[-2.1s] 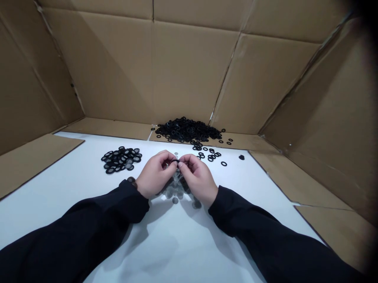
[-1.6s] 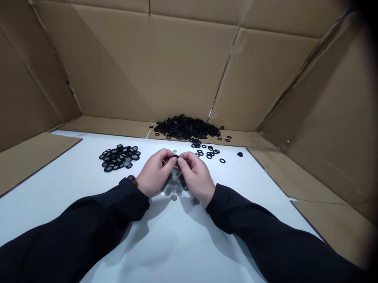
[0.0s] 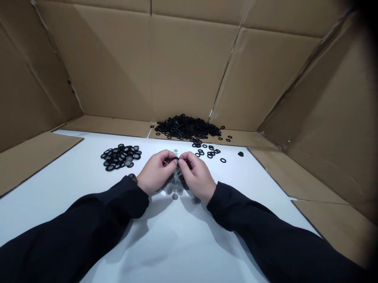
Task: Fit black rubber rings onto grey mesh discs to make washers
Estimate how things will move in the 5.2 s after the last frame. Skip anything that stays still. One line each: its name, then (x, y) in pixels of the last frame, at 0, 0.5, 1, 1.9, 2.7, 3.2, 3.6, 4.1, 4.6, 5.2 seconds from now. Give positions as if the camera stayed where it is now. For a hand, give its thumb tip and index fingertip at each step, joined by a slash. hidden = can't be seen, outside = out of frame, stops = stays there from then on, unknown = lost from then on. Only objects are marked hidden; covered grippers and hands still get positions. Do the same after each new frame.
left hand: (179, 161)/(178, 163) (179, 159)/(176, 161) (179, 159)/(176, 163) (183, 160)/(180, 165) (181, 162)/(182, 165) (181, 163)/(182, 167) (182, 163)/(183, 169) (175, 161)/(176, 164) (177, 166)/(177, 169) (177, 159)/(178, 163)
right hand: (181, 160)/(179, 163) (179, 159)/(179, 162) (179, 160)/(179, 164) (179, 166)/(178, 158) (181, 169)/(173, 158) (181, 170)/(172, 160) (181, 168)/(176, 160) (180, 163)/(179, 164) (178, 163)/(178, 166) (181, 160)/(180, 162)

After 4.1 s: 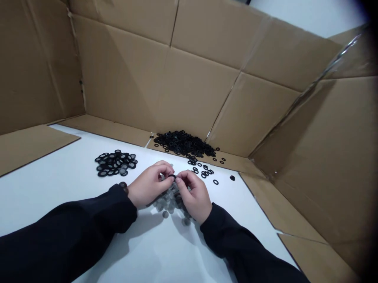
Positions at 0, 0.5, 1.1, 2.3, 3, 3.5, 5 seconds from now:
left hand: (175, 178)/(175, 181) (175, 183)/(175, 186) (177, 176)/(177, 180) (179, 174)/(179, 179) (179, 175)/(179, 178) (178, 177)/(178, 182) (179, 181)/(180, 187)

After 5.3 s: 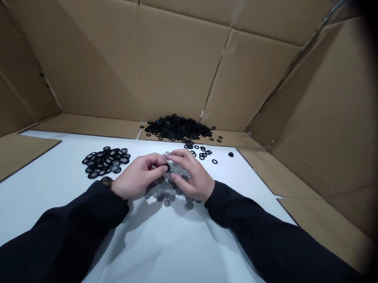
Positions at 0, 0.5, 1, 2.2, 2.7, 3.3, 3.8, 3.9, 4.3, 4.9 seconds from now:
black rubber ring: hidden (190, 157) (189, 157) (159, 161) (165, 164) stops
grey mesh disc: hidden hidden hidden (169, 174) (169, 166) stops
left hand: (170, 167)/(170, 172) (131, 151)/(132, 154) (149, 155)/(151, 155) (163, 161)/(160, 164) (172, 166)/(166, 169) (171, 170)/(168, 175) (169, 165)/(165, 169) (169, 163)/(165, 170) (167, 162)/(166, 167) (169, 168)/(168, 171)
right hand: (175, 173)/(166, 157) (194, 157)/(191, 153) (192, 155)/(191, 146) (173, 177)/(169, 174) (171, 167)/(173, 169) (169, 170)/(170, 170) (170, 167)/(172, 169) (169, 167)/(173, 168) (168, 166)/(173, 168) (169, 165)/(170, 170)

